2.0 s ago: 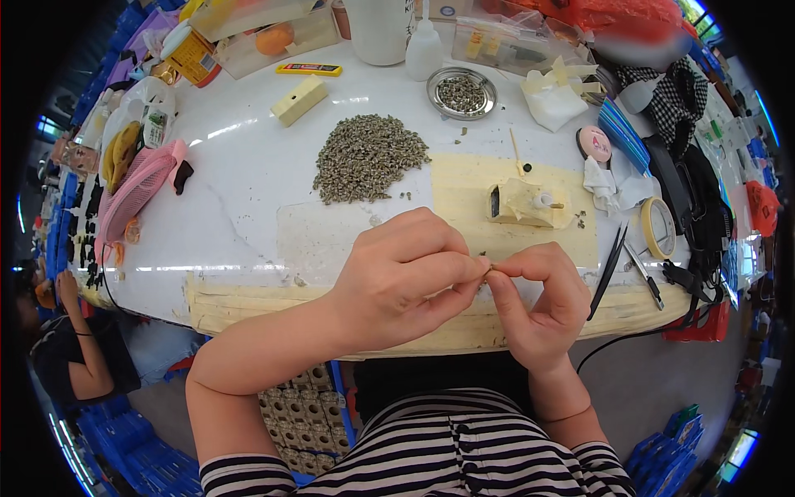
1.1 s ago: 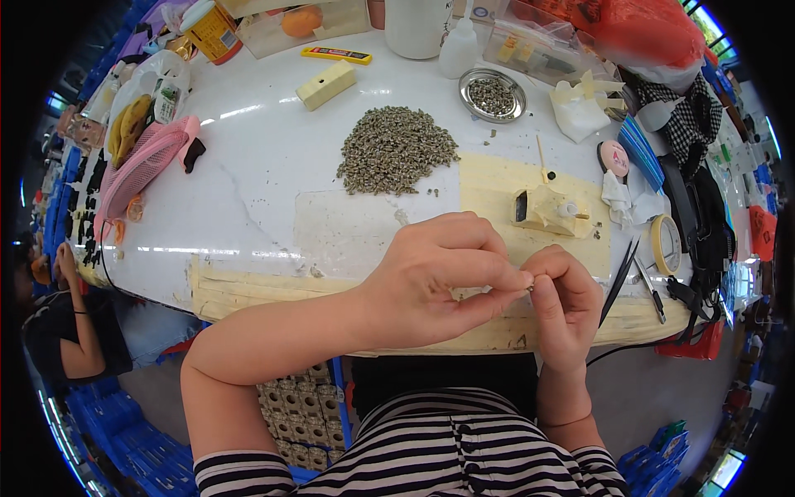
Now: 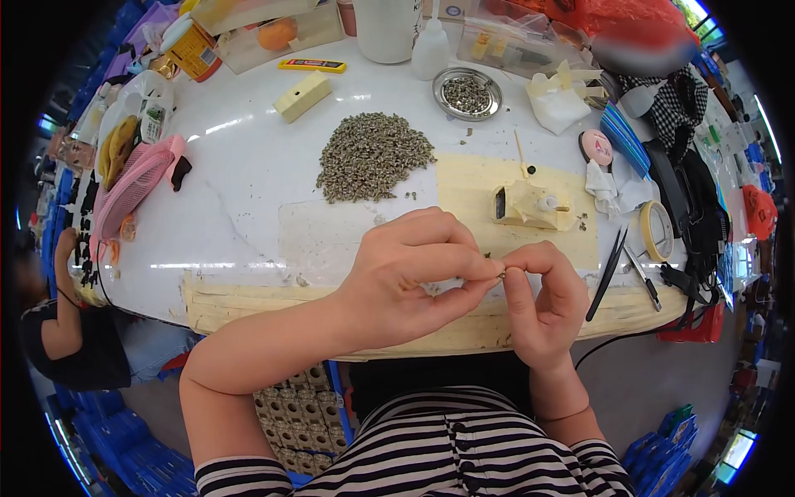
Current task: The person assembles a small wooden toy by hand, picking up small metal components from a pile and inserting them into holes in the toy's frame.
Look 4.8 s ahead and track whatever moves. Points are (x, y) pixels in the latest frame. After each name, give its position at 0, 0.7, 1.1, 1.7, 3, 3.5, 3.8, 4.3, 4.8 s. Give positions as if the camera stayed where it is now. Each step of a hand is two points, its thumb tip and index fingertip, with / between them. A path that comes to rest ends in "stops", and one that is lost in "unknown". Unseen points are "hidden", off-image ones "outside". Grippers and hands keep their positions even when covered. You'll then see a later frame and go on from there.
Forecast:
small metal component: (502, 275) (451, 241) (476, 250) (475, 248) hidden hidden hidden hidden hidden
left hand: (477, 281)/(494, 270) (435, 251)/(444, 237) (457, 260)/(468, 250) (458, 258)/(468, 246) (394, 184)/(395, 169) (395, 179)/(394, 168) (425, 189)/(421, 184) (473, 261)/(471, 243) (468, 271)/(478, 254)
right hand: (502, 269)/(506, 266) (491, 270)/(498, 265) (484, 273)/(488, 249) (483, 274)/(485, 247) (486, 270)/(489, 251) (486, 270)/(489, 251) (486, 271)/(489, 252) (484, 271)/(491, 265) (491, 264)/(499, 264)

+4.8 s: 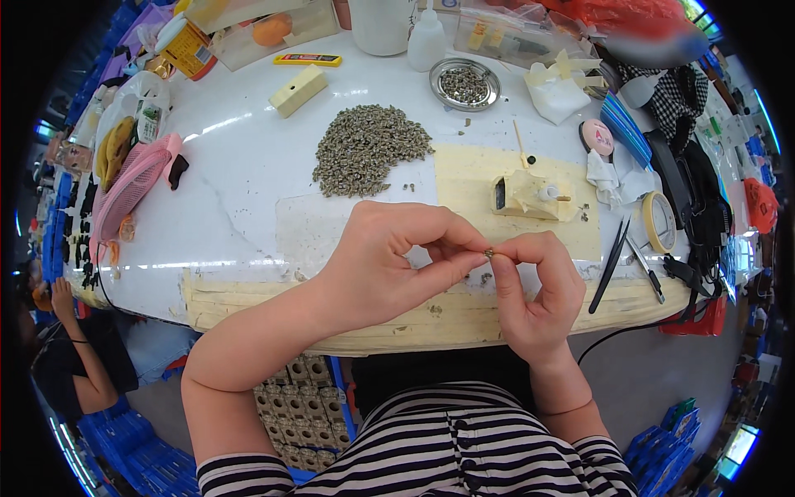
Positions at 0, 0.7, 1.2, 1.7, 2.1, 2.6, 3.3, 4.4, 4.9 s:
left hand: (468, 264)/(479, 247) (473, 259)/(479, 245) (474, 269)/(495, 254) (475, 267)/(490, 255) (473, 269)/(487, 258) (470, 265)/(484, 253) (470, 263)/(484, 251) (471, 270)/(489, 258) (472, 272)/(490, 259)

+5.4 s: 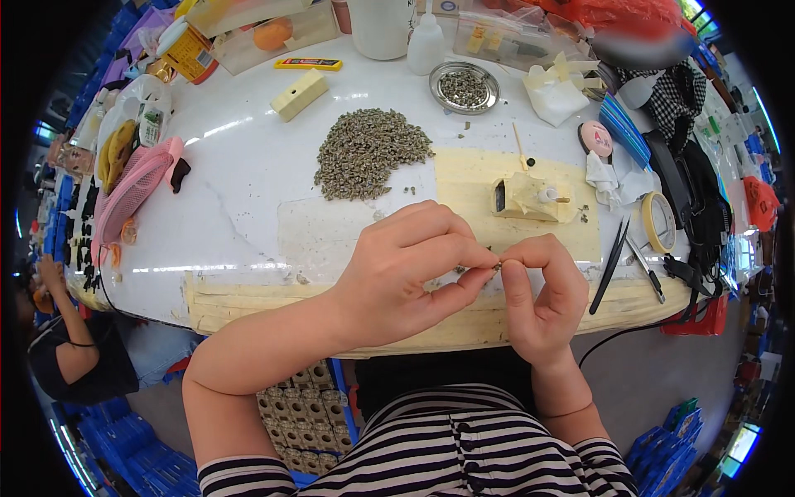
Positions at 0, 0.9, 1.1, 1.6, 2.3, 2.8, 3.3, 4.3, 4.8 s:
small metal component: (498, 266) (490, 252) (487, 249) (489, 256) (491, 257) (492, 257) (489, 255) (492, 257) (504, 280)
thin wooden applicator stick: (562, 200) (563, 198) (558, 195) (541, 248) (523, 257) (523, 256) (564, 191) stops
right hand: (499, 260)/(507, 265) (568, 200)/(580, 190) (562, 200)/(572, 190) (556, 247)/(552, 237) (545, 254)/(538, 242) (550, 254)/(545, 239) (576, 192)/(588, 190) (496, 271)/(499, 248) (502, 284)/(510, 278)

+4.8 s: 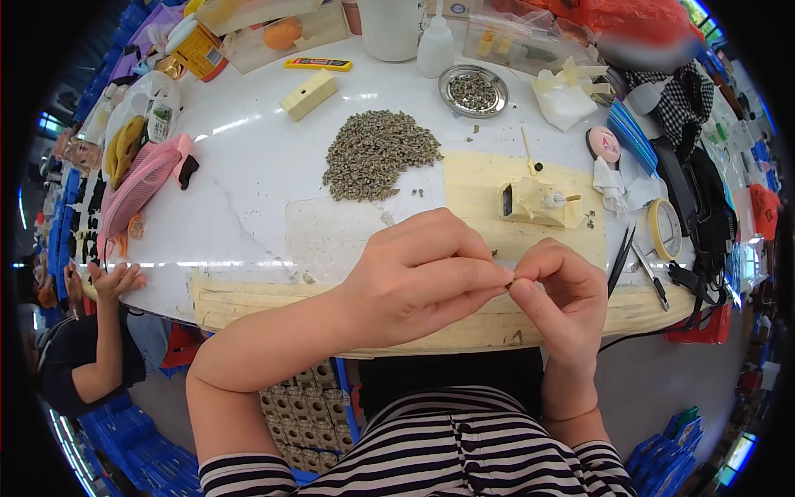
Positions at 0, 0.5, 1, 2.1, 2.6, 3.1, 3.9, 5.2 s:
small metal component: (509, 285) (513, 288) (510, 278) (511, 286) (508, 274) (497, 260) (500, 270) (501, 269)
left hand: (483, 287)/(506, 273) (487, 288)/(506, 281) (483, 279)/(501, 271) (485, 290)/(503, 280) (482, 277)/(502, 269) (471, 269)/(486, 257) (474, 272)/(491, 263) (476, 272)/(495, 261)
right hand: (507, 289)/(515, 283) (513, 283)/(508, 280) (511, 274)/(511, 272) (510, 284)/(508, 278) (509, 275)/(512, 271) (501, 266)/(509, 263) (501, 269)/(501, 269) (500, 271)/(503, 269)

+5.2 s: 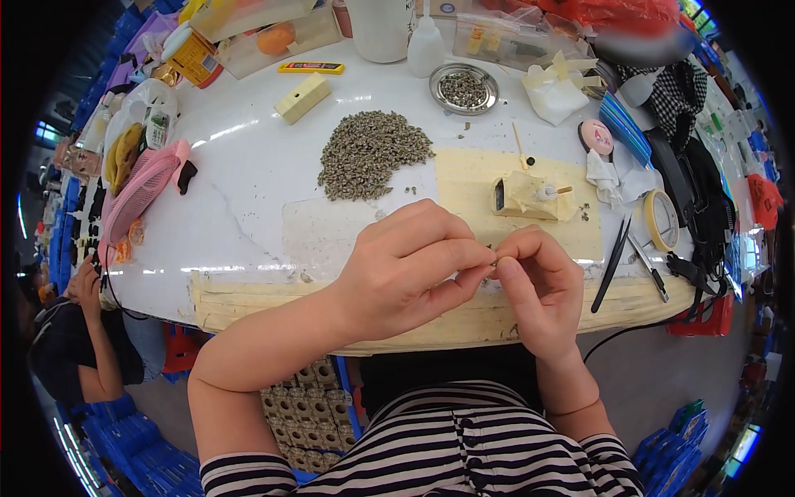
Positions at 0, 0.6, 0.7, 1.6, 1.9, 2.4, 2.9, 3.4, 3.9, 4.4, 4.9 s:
small metal component: (494, 263) (494, 261) (494, 261) (493, 264) (492, 261) (491, 263) (485, 262) (489, 269) (493, 279) (494, 264) (491, 268)
left hand: (470, 267)/(487, 254) (473, 266)/(488, 253) (473, 266)/(488, 253) (471, 270)/(484, 258) (473, 268)/(483, 253) (468, 266)/(484, 255) (453, 266)/(474, 256) (460, 271)/(480, 260) (466, 276)/(489, 268) (472, 271)/(489, 255) (463, 268)/(484, 259)

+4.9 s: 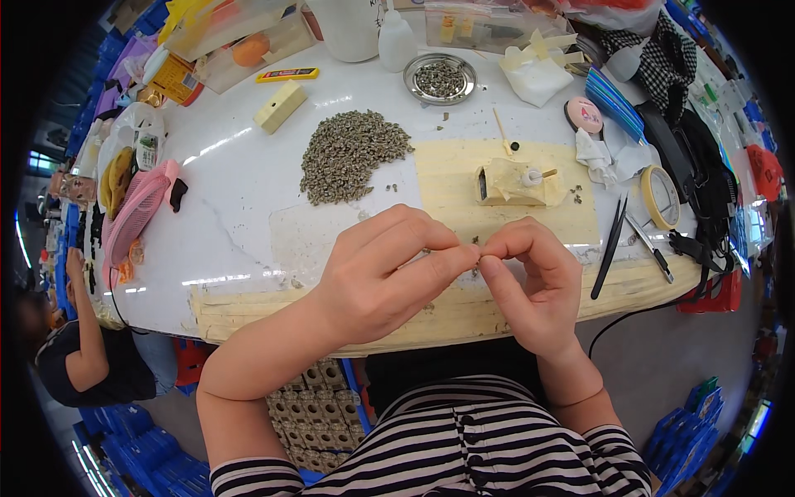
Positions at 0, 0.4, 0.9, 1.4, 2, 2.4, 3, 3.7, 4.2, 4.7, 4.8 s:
right hand: (481, 263)/(487, 258) (480, 268)/(481, 262) (480, 267)/(480, 261) (476, 264)/(486, 263) (481, 259)/(485, 256) (479, 261)/(480, 258) (484, 267)/(476, 259) (474, 264)/(485, 257) (480, 259)/(489, 252) (497, 255)/(502, 249) (498, 254)/(502, 248)

